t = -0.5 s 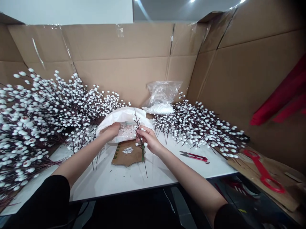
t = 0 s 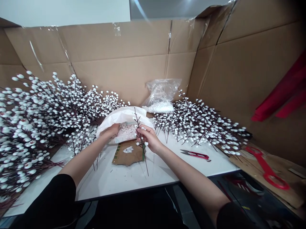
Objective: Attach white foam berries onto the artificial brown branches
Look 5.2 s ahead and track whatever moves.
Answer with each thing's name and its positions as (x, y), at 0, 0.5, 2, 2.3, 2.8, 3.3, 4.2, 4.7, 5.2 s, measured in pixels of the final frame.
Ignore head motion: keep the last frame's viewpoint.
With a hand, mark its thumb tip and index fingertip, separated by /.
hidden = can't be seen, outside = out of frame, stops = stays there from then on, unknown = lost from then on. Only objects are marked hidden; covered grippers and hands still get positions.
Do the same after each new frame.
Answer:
brown branch with white berries: (142, 140) (138, 140) (137, 146) (136, 147) stops
white foam berry: hidden (123, 132) (126, 141) stops
right hand: (138, 129)/(140, 133) (133, 135)/(136, 137) (129, 141)/(136, 143) stops

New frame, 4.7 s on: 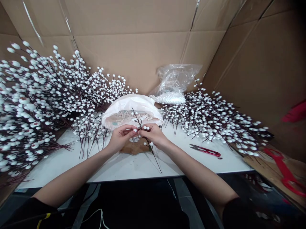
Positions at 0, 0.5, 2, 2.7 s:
right hand: (138, 132)/(145, 134) (137, 132)/(144, 134) (136, 132)/(141, 135) (136, 134)/(139, 136)

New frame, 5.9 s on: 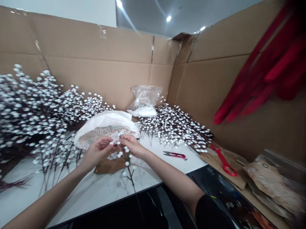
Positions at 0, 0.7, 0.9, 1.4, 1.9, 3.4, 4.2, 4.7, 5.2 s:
brown branch with white berries: (128, 165) (129, 171) (129, 172) (124, 172) (128, 171) (130, 171) (134, 166) stops
white foam berry: (111, 143) (110, 147) (110, 148) (109, 148) (109, 147) (109, 147) (104, 142) stops
left hand: (114, 146)/(112, 142) (113, 150)/(110, 146) (113, 151)/(110, 147) (113, 152)/(108, 147) (113, 151)/(108, 146) (111, 149)/(110, 146) (105, 143)/(105, 141) stops
right hand: (118, 141)/(122, 146) (114, 147)/(119, 150) (114, 147)/(119, 151) (113, 147)/(117, 151) (114, 146)/(120, 150) (114, 146)/(118, 150) (114, 149)/(118, 153) (113, 150)/(117, 155) (114, 152)/(117, 155)

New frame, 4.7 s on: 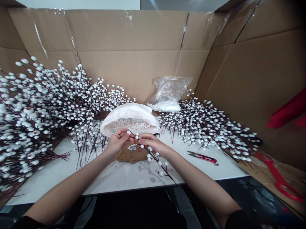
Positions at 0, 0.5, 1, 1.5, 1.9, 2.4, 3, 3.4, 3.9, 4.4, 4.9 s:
white foam berry: (129, 132) (128, 133) (129, 133) (131, 134) (133, 138) (129, 132) (129, 133) (128, 134) (129, 133) (133, 137) (135, 139)
left hand: (130, 133)/(129, 132) (130, 133)/(129, 132) (129, 133)/(129, 131) (132, 136)/(131, 134) (136, 140)/(134, 137) (128, 132)/(130, 130) (128, 132)/(131, 131) (128, 133)/(130, 132) (129, 133)/(130, 132) (135, 139)/(133, 136) (137, 142)/(135, 138)
right hand: (138, 142)/(141, 146) (138, 143)/(141, 147) (138, 141)/(141, 145) (141, 134)/(141, 139) (139, 136)/(140, 142) (138, 142)/(142, 147) (138, 144)/(143, 147) (138, 143)/(142, 147) (139, 139)/(144, 144) (139, 135)/(142, 142) (138, 138)/(141, 145)

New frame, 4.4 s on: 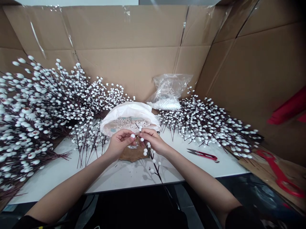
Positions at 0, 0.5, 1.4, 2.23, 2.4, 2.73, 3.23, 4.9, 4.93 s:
brown branch with white berries: (153, 162) (155, 162) (149, 162) (146, 164) (147, 163) (148, 163) (148, 163) (154, 155) (154, 155)
right hand: (139, 134)/(142, 140) (137, 136)/(141, 144) (136, 135)/(139, 142) (137, 138)/(140, 142) (136, 138)/(139, 142) (136, 139)/(139, 143) (136, 140)/(138, 143) (145, 127)/(144, 130) (145, 127)/(144, 131)

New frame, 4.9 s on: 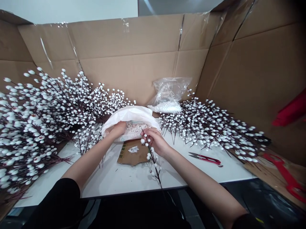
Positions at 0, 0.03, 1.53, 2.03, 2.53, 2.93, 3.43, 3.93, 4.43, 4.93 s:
brown branch with white berries: (153, 159) (153, 159) (155, 163) (156, 164) (156, 164) stops
white foam berry: hidden hidden hidden hidden hidden (131, 132) (134, 134) stops
right hand: (144, 131)/(143, 134) (144, 131)/(142, 134) (140, 137)/(141, 141) (140, 138)/(141, 143) (140, 138)/(141, 142) (140, 137)/(141, 141) (140, 138)/(142, 144) (140, 139)/(143, 145) (140, 138)/(142, 143) (141, 137)/(142, 143)

